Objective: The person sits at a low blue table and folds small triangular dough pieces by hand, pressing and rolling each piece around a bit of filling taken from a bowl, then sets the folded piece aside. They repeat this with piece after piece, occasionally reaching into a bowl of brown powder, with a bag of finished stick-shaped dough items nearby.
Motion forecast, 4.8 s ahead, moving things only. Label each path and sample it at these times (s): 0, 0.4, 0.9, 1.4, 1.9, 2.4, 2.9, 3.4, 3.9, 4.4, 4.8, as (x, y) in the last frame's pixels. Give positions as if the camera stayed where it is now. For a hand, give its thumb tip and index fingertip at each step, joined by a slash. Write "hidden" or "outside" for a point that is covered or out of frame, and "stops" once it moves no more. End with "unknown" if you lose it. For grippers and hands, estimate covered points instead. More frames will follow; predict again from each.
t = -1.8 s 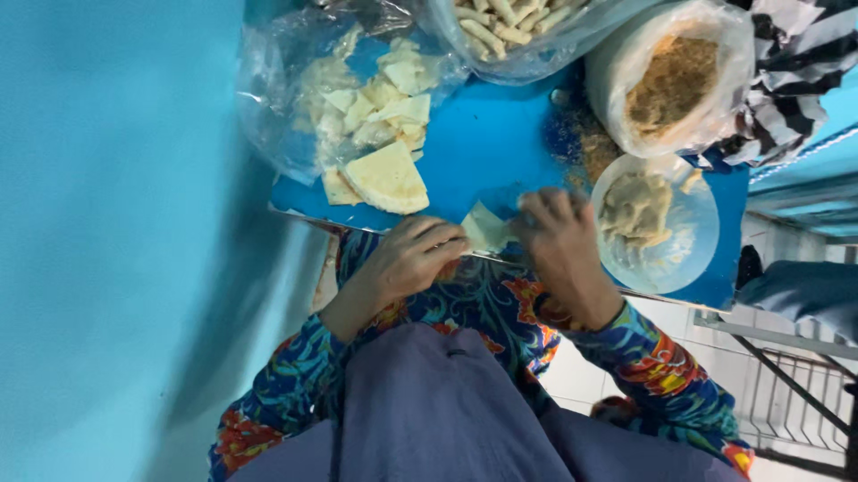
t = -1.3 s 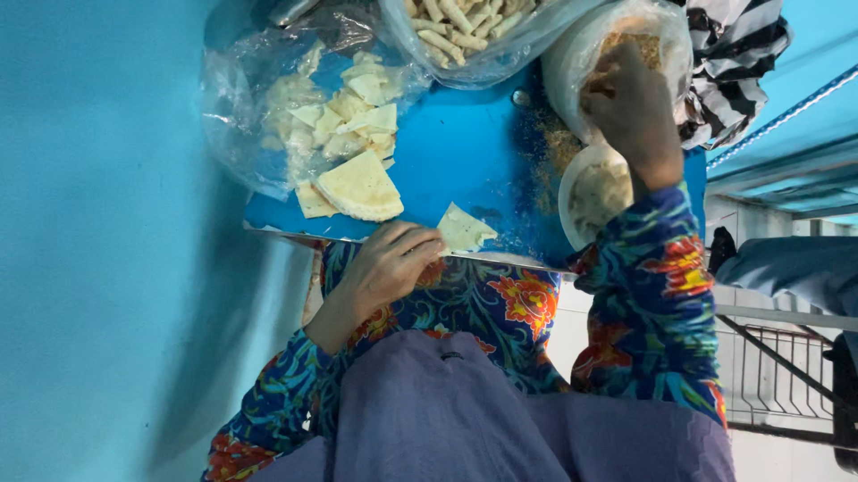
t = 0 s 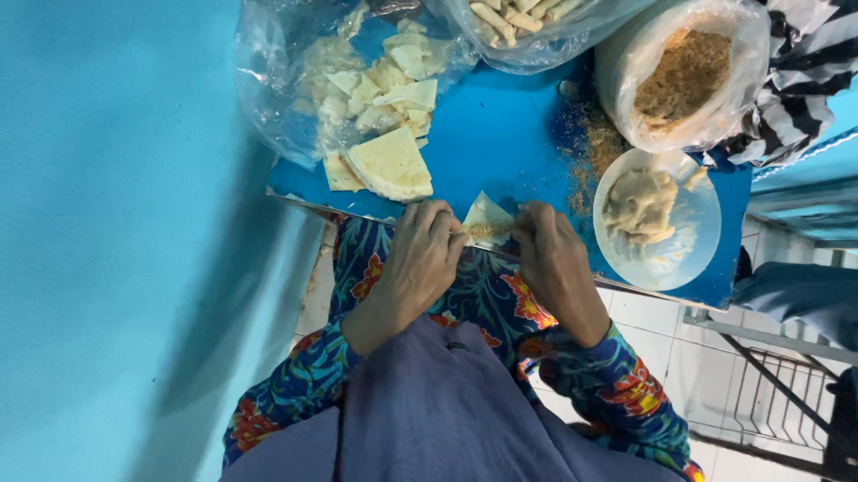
triangular dough wrapper: (485, 224) (488, 221) (481, 213) (481, 206) (482, 207) (486, 203) (484, 205) (487, 192) (476, 191) hidden hidden
left hand: (465, 237)/(455, 228) (478, 253)/(477, 230) (477, 249)/(475, 232) (468, 228)/(478, 216) (467, 230)/(473, 219) (474, 211)/(472, 210) (465, 234)/(467, 217) (482, 213)/(472, 157) (408, 184)/(403, 150) (394, 185)/(389, 155) (375, 177)/(363, 150)
right hand: (518, 233)/(525, 213) (514, 234)/(525, 205) (501, 245)/(494, 220) (492, 221)/(490, 192) (499, 228)/(494, 208) (497, 215)/(494, 189) (505, 234)/(497, 205) (525, 215)/(507, 156) (494, 204)/(487, 154) (447, 176)/(439, 116) (390, 185)/(383, 130)

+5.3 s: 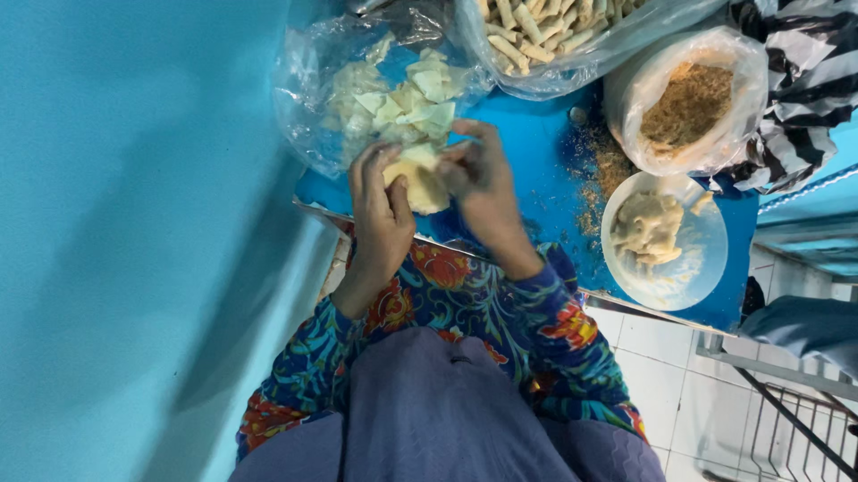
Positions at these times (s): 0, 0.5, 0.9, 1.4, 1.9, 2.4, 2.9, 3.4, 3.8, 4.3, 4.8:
triangular dough wrapper: (424, 161) (503, 233) (503, 233) (503, 233) (503, 233) (503, 233) (505, 237) (508, 239) (516, 239) (537, 227) (548, 226)
left hand: (401, 176)/(397, 148) (427, 178)/(427, 153) (435, 169)/(432, 146) (434, 165)/(431, 143) (434, 166)/(434, 146) (434, 171)/(435, 154) (484, 244)/(479, 231) (484, 231)/(482, 226) (494, 234)/(488, 230) (519, 241)/(530, 212) (519, 242)/(544, 215)
right hand: (445, 162)/(460, 123) (543, 169)/(550, 142) outside outside outside outside (556, 259)/(523, 231) (616, 243)/(541, 204) (614, 243)/(541, 206) (611, 234)/(550, 183) (612, 232)/(555, 174)

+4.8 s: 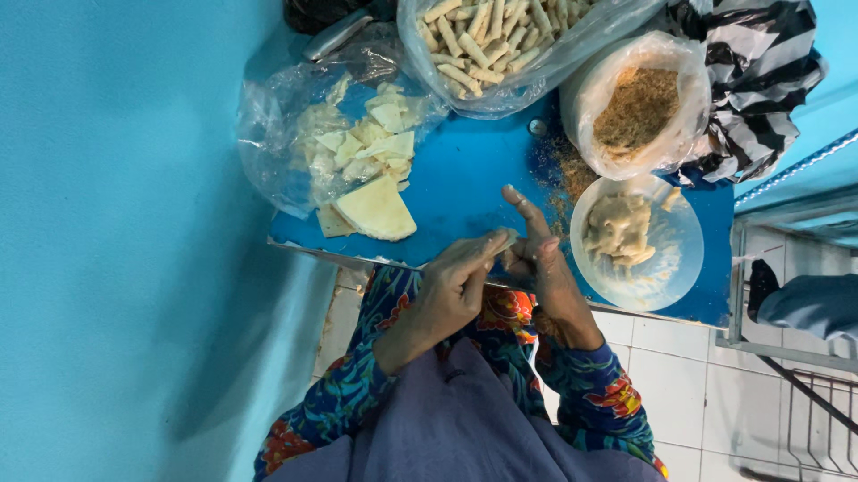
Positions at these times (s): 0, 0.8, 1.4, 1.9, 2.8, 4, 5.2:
triangular dough wrapper: (505, 242) (505, 260) (483, 250) (485, 247) (495, 242) (497, 254) (493, 259)
triangular dough wrapper: hidden hidden hidden hidden (491, 231) (446, 209) (446, 209)
left hand: (485, 260)/(503, 232) (488, 292)/(514, 264) (468, 253)/(468, 224) (462, 276)/(471, 258) (475, 242)/(471, 234) (475, 282)/(487, 267) (476, 286)/(477, 273)
right hand: (558, 244)/(510, 190) (560, 222)/(529, 164) (515, 250)/(545, 194) (506, 273)/(486, 227) (513, 236)/(530, 195) (607, 311)/(596, 256) (528, 284)/(520, 268)

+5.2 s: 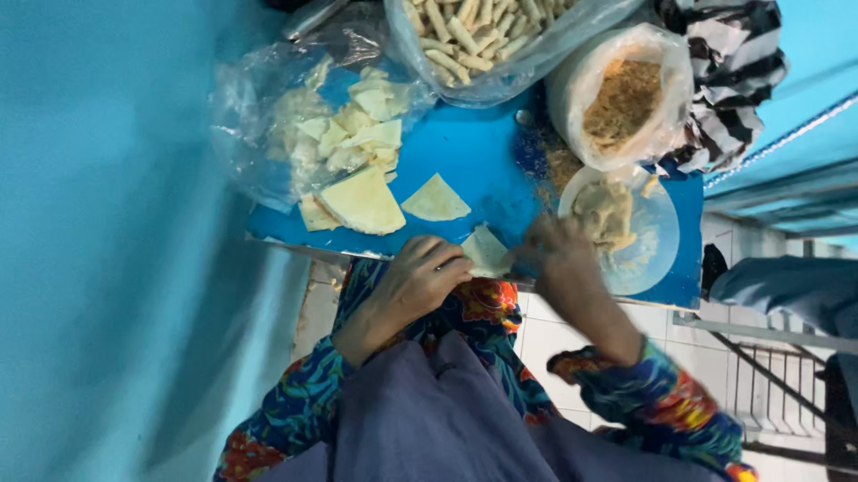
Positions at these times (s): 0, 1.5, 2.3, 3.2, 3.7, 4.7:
left hand: (468, 279)/(470, 266) (458, 261)/(446, 258) (470, 284)/(473, 261) (464, 262)/(473, 258) stops
right hand: (519, 276)/(511, 260) (509, 280)/(497, 257) (515, 259)/(518, 223) (490, 278)/(499, 221) (493, 259)/(496, 215) (494, 264)/(495, 246)

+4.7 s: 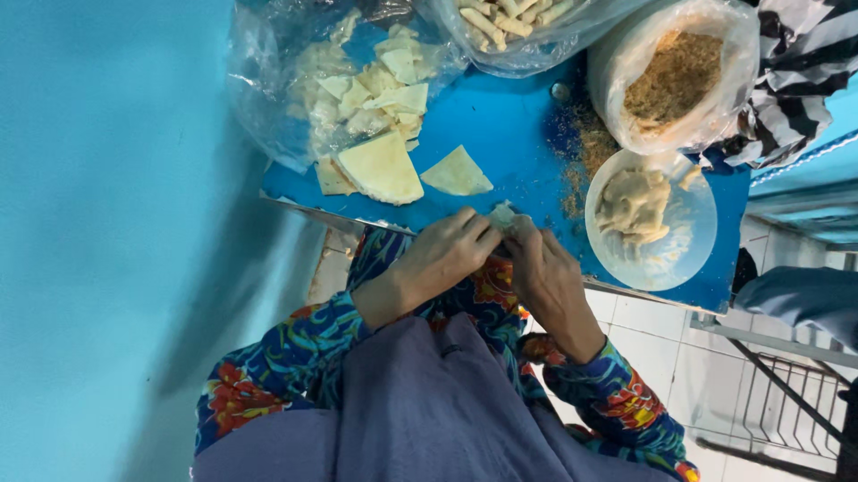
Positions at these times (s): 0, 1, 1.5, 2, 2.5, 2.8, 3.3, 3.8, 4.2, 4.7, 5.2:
triangular dough wrapper: (456, 174) (456, 174) (456, 174) (465, 177) (489, 226) (495, 227) (491, 228) (486, 224) (489, 227) (485, 229) (469, 229)
left hand: (481, 245)/(489, 234) (477, 252)/(480, 239) (500, 227)/(487, 171) (454, 198)/(460, 186) (471, 258)/(476, 232) (473, 258)/(481, 238) (472, 253)/(478, 237) (471, 253)/(475, 238) (470, 253)/(471, 240) (466, 259)/(465, 236) (458, 235)/(447, 228)
right hand: (512, 244)/(514, 225) (517, 253)/(521, 222) (552, 242)/(542, 187) (538, 163)/(558, 113) (627, 271)/(633, 232) (604, 288)/(608, 230) (580, 266)/(576, 236) (516, 229)/(503, 191) (664, 130)/(661, 109) (642, 65)/(664, 33) (480, 227)/(493, 210)

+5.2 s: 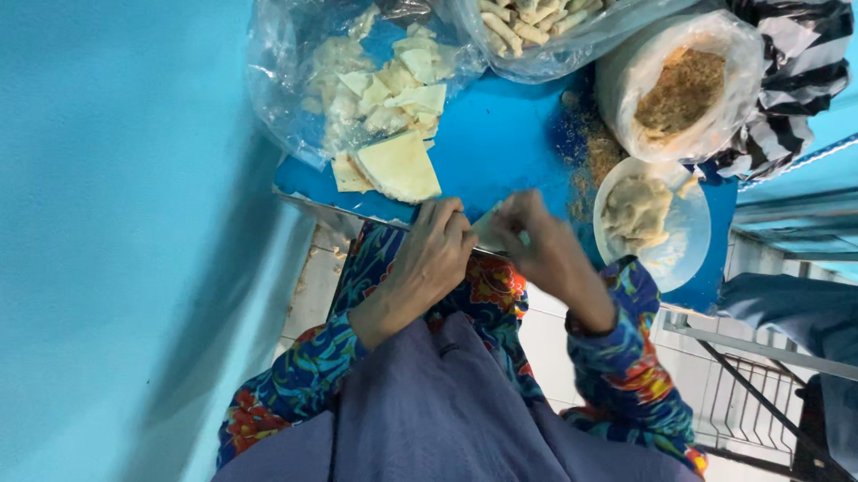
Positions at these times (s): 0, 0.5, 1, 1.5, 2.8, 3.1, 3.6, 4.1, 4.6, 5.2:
triangular dough wrapper: (488, 230) (502, 229) (505, 226) (501, 217) (503, 215) (500, 223) (499, 218) hidden hidden hidden
triangular dough wrapper: hidden hidden hidden hidden hidden hidden hidden (387, 165) (415, 159) (496, 221)
left hand: (474, 236)/(463, 229) (487, 240)/(479, 234) (487, 254)/(497, 234) (482, 243)/(497, 228) (481, 234)/(488, 220) (480, 256)/(479, 235) (455, 249)/(454, 222) (404, 214)/(395, 182) (401, 209)/(411, 186) (451, 233)/(457, 222)
right hand: (497, 228)/(511, 213) (531, 242)/(540, 223) (532, 239)/(541, 212) (508, 252)/(517, 209) (517, 233)/(520, 206) (518, 252)/(518, 218) (513, 220)/(508, 172) (399, 193)/(408, 145) (435, 158)/(447, 118) (515, 238)/(522, 199)

